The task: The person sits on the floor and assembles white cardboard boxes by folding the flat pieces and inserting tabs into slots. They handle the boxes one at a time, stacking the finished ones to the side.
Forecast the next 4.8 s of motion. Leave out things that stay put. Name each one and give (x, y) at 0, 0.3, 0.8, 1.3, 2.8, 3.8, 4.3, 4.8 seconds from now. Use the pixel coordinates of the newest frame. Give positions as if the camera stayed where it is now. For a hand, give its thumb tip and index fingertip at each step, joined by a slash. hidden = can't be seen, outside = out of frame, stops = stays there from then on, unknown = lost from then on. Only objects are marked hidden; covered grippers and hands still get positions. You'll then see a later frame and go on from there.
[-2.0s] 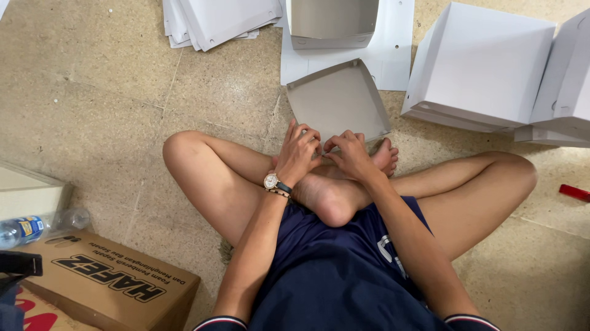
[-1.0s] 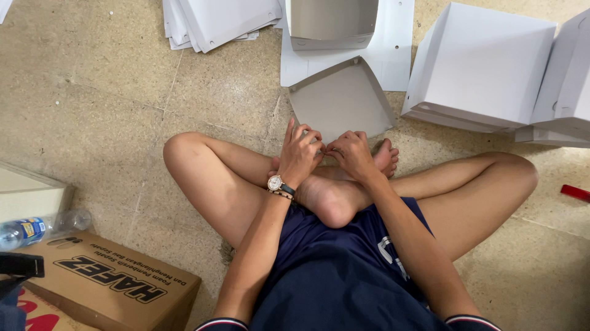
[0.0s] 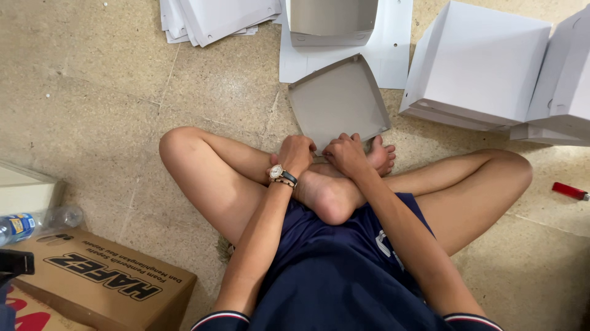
white cardboard box lid: (339, 102) (339, 103) (337, 100) (387, 114) (342, 96) (334, 94) stops
white cardboard box base: (332, 18) (332, 18) (332, 18) (332, 18) hidden hidden (325, 136) (323, 137)
left hand: (310, 152)/(314, 151) (311, 151)/(314, 152) (311, 151)/(315, 146) (290, 94)/(275, 75) (295, 86)/(291, 83) (304, 75)/(297, 76) (307, 67)/(296, 66) (295, 109)/(283, 116)
right hand: (326, 158)/(328, 155) (327, 158)/(327, 154) (323, 152)/(327, 152) (443, 123)/(445, 118) (370, 90)/(396, 80) (369, 85)/(388, 73) (368, 79)/(388, 68) (353, 119)/(368, 124)

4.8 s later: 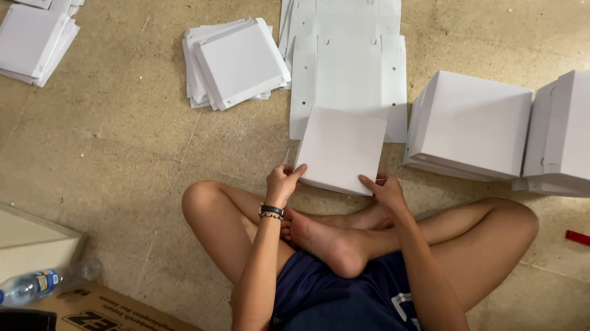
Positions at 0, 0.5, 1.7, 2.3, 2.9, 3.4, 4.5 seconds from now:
white cardboard box lid: (341, 150) (340, 148) (339, 148) (340, 147) (339, 145) (340, 148) (366, 153)
left hand: (305, 167)/(294, 172) (302, 165)/(296, 169) (299, 166)/(295, 168) (300, 168)/(294, 169) (300, 168)/(293, 169) (320, 138)/(301, 112) (329, 128)/(304, 125)
right hand: (360, 175)/(374, 177) (364, 178)/(376, 177) (366, 183)/(378, 177) (369, 184)/(379, 176) (368, 182)/(377, 174) (368, 136)/(392, 119) (412, 195)/(422, 160)

